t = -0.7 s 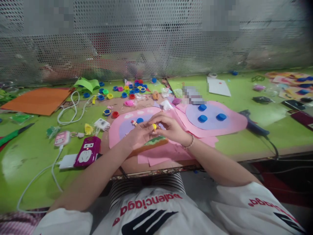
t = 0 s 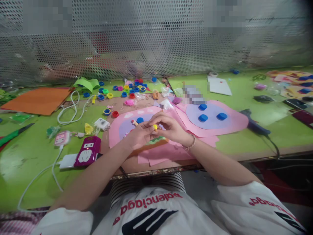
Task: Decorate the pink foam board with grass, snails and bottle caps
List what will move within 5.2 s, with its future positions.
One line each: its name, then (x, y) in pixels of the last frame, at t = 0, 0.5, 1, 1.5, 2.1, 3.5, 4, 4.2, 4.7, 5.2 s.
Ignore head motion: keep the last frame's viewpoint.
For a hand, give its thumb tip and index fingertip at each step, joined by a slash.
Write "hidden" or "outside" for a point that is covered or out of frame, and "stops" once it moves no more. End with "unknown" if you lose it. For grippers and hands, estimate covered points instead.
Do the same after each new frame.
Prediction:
small yellow clay piece: (156, 127) (155, 128) (155, 125) (154, 124) (154, 126) (147, 119) (147, 118) (147, 117) (147, 118) (149, 118)
left hand: (156, 128)/(156, 127) (156, 128)/(156, 127) (156, 124)/(156, 123) (155, 124)/(157, 123) (154, 128)/(154, 124) (151, 120)/(145, 118) (150, 120)/(146, 117) stops

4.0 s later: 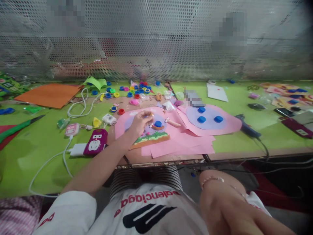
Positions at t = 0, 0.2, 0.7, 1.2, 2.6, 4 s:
small yellow clay piece: (152, 115) (152, 114) (152, 114) (154, 115) (155, 115) (145, 114)
left hand: (155, 116)/(151, 114) (154, 115)/(151, 114) (154, 115)/(151, 113) (155, 116)/(153, 115) (156, 117)/(153, 115) (150, 121)/(145, 113)

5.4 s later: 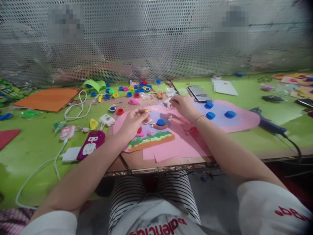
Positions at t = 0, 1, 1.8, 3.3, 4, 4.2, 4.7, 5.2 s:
small yellow clay piece: (147, 112) (147, 111) (147, 111) (149, 115) (151, 119) (155, 121) (157, 123) (158, 124)
left hand: (151, 112)/(147, 112) (150, 111)/(147, 111) (150, 111)/(147, 111) (153, 118)/(150, 115) (155, 121)/(154, 116) (158, 124)/(155, 121) (160, 127)/(155, 116) (159, 128)/(155, 116)
right hand: (173, 102)/(170, 104) (169, 108)/(167, 109) (168, 109)/(166, 109) (156, 118)/(155, 115) (158, 114)/(156, 111) (158, 115)/(156, 112) (157, 119)/(154, 116) (156, 121)/(153, 118)

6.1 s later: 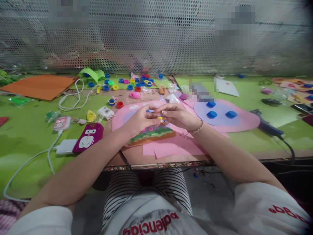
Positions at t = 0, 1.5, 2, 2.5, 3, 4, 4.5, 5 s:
left hand: (164, 121)/(159, 111) (164, 122)/(158, 111) (163, 123)/(158, 112) (163, 121)/(158, 113) (164, 126)/(157, 116) (164, 126)/(156, 117) (165, 126)/(157, 116) (162, 120)/(155, 108)
right hand: (163, 114)/(157, 112) (161, 115)/(157, 115) (162, 114)/(158, 115) (162, 115)/(157, 116) (163, 118)/(156, 119) (162, 119)/(158, 120) (161, 117)/(158, 119) (161, 107)/(157, 110)

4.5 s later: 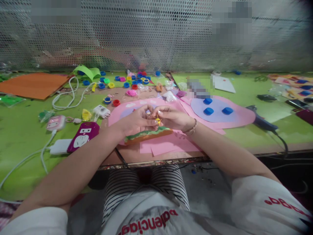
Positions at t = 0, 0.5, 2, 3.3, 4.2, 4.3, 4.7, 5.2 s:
small yellow clay piece: (158, 121) (156, 113) (154, 116) stops
left hand: (160, 123)/(153, 114) (158, 117)/(151, 106) (155, 119)/(150, 108) (155, 119)/(151, 108) (159, 120)/(155, 109) stops
right hand: (157, 114)/(154, 116) (157, 104)/(153, 107) (152, 113)/(154, 115) (153, 112)/(154, 115) (156, 112)/(156, 113) stops

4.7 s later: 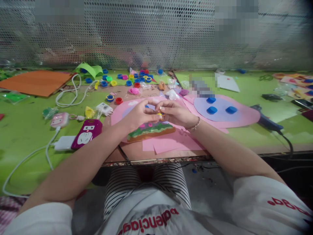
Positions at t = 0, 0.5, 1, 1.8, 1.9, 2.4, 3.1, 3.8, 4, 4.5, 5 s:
small yellow clay piece: (159, 114) (159, 114) (160, 114) (156, 111) (153, 107) stops
left hand: (162, 118)/(158, 106) (162, 117)/(158, 106) (162, 117)/(158, 107) (158, 113)/(154, 108) (157, 110)/(152, 106) stops
right hand: (160, 109)/(159, 110) (160, 110)/(161, 111) (160, 111)/(160, 111) (176, 88)/(176, 88) (179, 90)/(176, 91) (170, 105)/(172, 108) (172, 102)/(170, 105) (167, 101)/(171, 107) (168, 101)/(170, 106) (169, 103)/(168, 105) (170, 102)/(167, 103)

